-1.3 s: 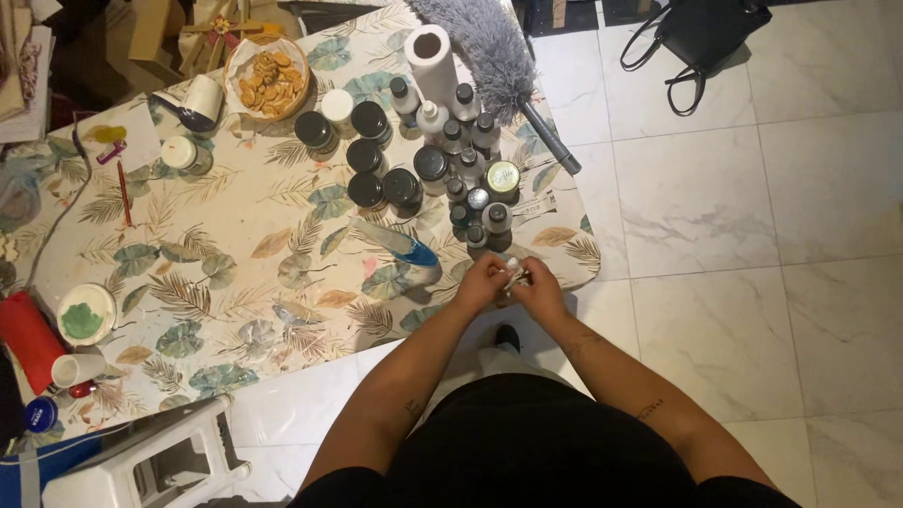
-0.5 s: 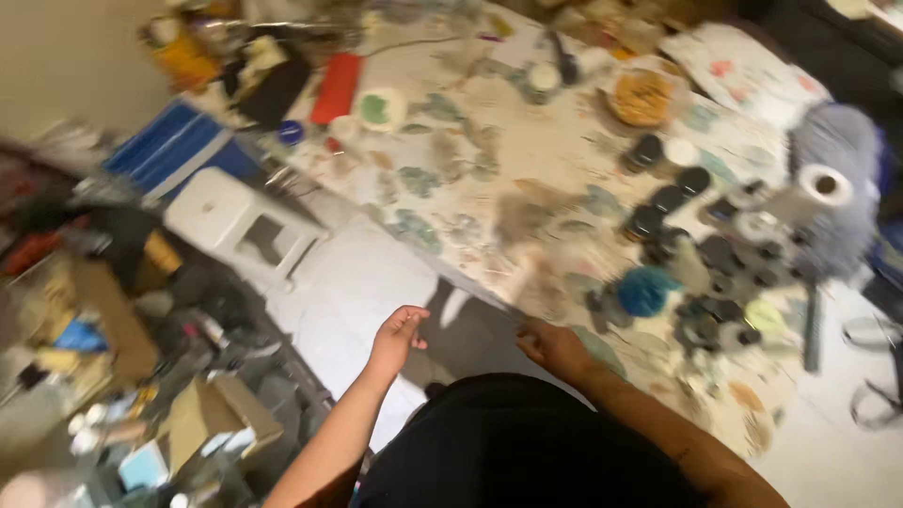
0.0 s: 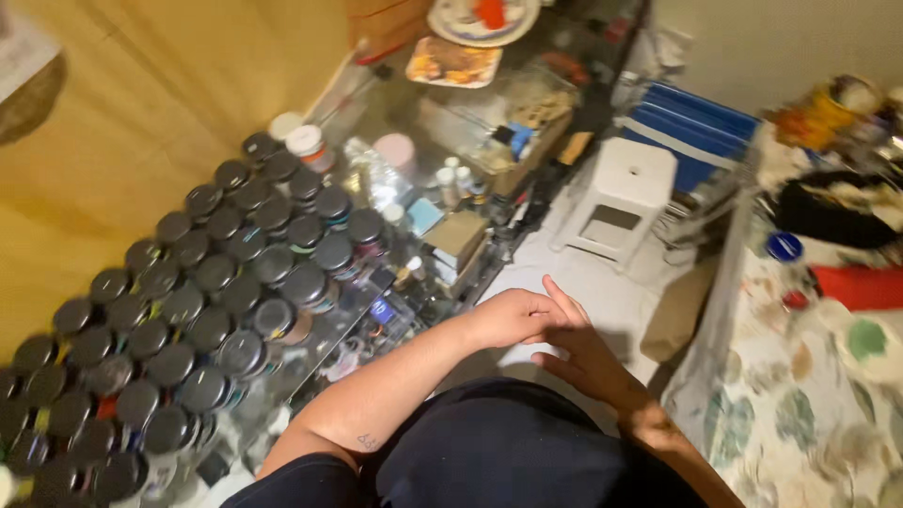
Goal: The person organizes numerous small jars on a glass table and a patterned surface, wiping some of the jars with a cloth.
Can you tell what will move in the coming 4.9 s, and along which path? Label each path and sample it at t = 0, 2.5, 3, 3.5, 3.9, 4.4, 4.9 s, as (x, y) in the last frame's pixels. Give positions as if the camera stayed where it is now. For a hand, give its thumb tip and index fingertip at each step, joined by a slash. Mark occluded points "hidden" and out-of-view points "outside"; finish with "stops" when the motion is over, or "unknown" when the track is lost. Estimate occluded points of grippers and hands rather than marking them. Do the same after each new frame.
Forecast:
right hand: (533, 358)/(525, 340) (610, 313)/(578, 313) unknown

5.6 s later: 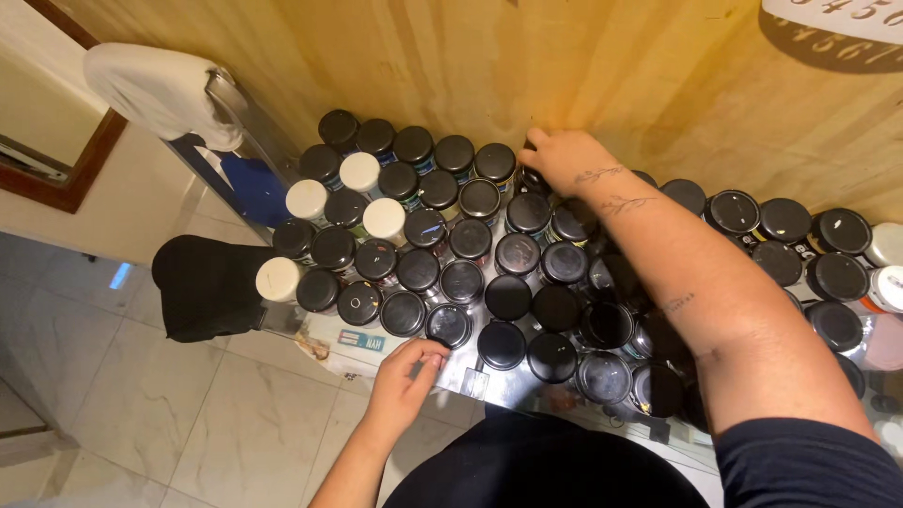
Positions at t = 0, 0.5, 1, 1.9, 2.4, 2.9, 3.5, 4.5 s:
black-lidded jar of crimson paint: (827, 445) (827, 445) (827, 445) (827, 445) (827, 445) (827, 445) (870, 453) outside
black-lidded paint jar: (761, 417) (761, 417) (761, 417) (761, 417) (761, 417) (761, 417) (761, 417) (800, 427)
black jar with teal label: (533, 172) (552, 154) (585, 216) (537, 177) (543, 172) stops
left hand: (438, 358)/(449, 354) (453, 351)/(466, 349) (490, 320)/(501, 318) (515, 287)/(520, 262) (534, 231)/(532, 198) (585, 306)/(595, 275) (708, 429)/(726, 404) (797, 458)/(772, 405)
right hand: (553, 170)/(527, 159) (565, 184)/(556, 120) (593, 242)/(582, 170) (550, 174)/(527, 158) (555, 234)/(565, 207) (684, 310)/(700, 274) (858, 477)/(890, 424) outside

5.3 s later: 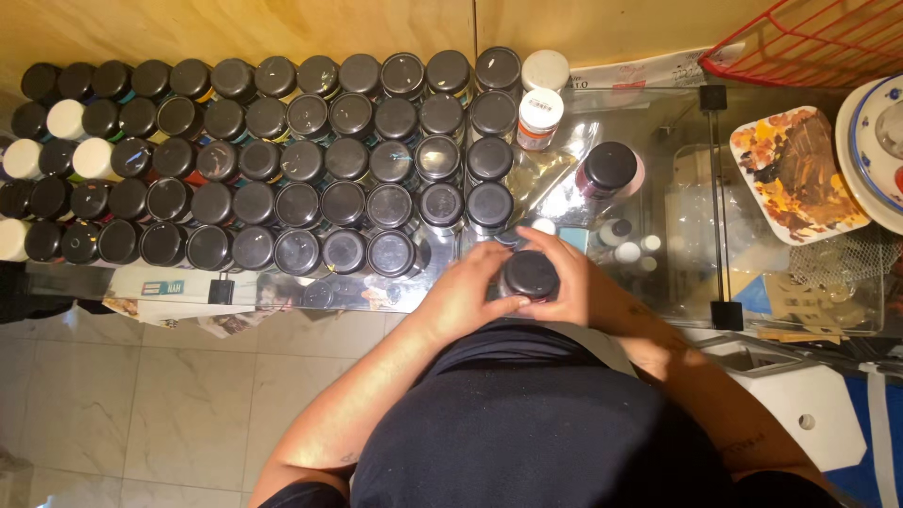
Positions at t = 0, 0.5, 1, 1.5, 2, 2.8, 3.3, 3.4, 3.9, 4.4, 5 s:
black-lidded paint jar: (528, 277) (613, 239) stops
black-lidded paint jar: (392, 254) (394, 254) (450, 267) (508, 251) stops
black-lidded jar of teal paint: (490, 206) (490, 206) (486, 207) (560, 222) (569, 224) stops
black-lidded paint jar: (440, 206) (440, 206) (440, 206) (440, 206) (440, 206) (483, 230) stops
jar with blue-streaked black lid: (391, 162) (391, 162) (391, 162) (391, 162) (394, 160) (447, 205) (444, 213) stops
black-lidded paint jar: (397, 117) (397, 117) (397, 117) (397, 117) (397, 117) (389, 121) (401, 157) (405, 157) hidden hidden (411, 155)
black-lidded paint jar: (346, 159) (346, 159) (346, 159) (346, 159) (346, 159) (346, 159) (367, 165) (373, 169) hidden hidden (334, 209)
black EQ Tiza jar with teal label: (351, 116) (351, 116) (351, 116) (351, 116) (351, 116) (351, 116) (351, 116) (351, 116) (344, 120) (342, 171) (381, 212)
left hand: (523, 304)/(511, 260) (397, 288)/(396, 242) (461, 288)/(460, 251) (456, 232)/(456, 199) (417, 194)/(401, 152) (450, 238)/(451, 204) (375, 189)/(354, 144) (381, 197)/(363, 151) (384, 216)/(367, 179) (318, 173)/(343, 146) (349, 207)/(394, 198)
right hand: (522, 313)/(520, 227) (597, 262)/(618, 208) (479, 233)/(487, 182) (563, 246)/(565, 198) (534, 202)/(529, 162) (406, 145)/(395, 114) (415, 177)/(389, 138) (407, 161)/(397, 144) (348, 145)/(344, 93) (342, 155)/(336, 133) (527, 80)/(557, 51)

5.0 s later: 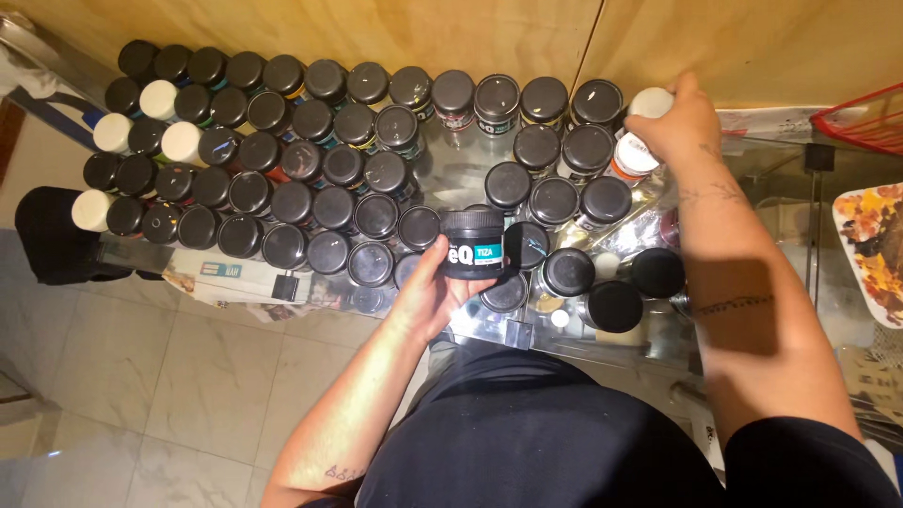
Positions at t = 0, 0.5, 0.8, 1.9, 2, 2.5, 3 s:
black EQ Tiza jar with teal label: (473, 244) (510, 269) (488, 311) (214, 331) (208, 328) (221, 299) (220, 293)
dark jar with white lid: (650, 109) (681, 152) (570, 215) (234, 269) (230, 267) (246, 236) (242, 230)
black jar with teal label: (312, 119) (312, 119) (312, 119) (301, 121) (299, 113) (451, 146) (453, 164)
left hand: (445, 238)/(486, 231) (487, 275)/(513, 224) (439, 276)/(519, 251) (168, 281)/(257, 277) (165, 280)/(253, 276) (184, 242)/(272, 253) (185, 235)/(260, 237)
right hand: (631, 121)/(669, 95) (713, 115)/(700, 125) (580, 226)/(575, 163) (320, 146)/(294, 110) (311, 140)/(288, 90) (445, 173)/(458, 113) (435, 170)/(444, 123)

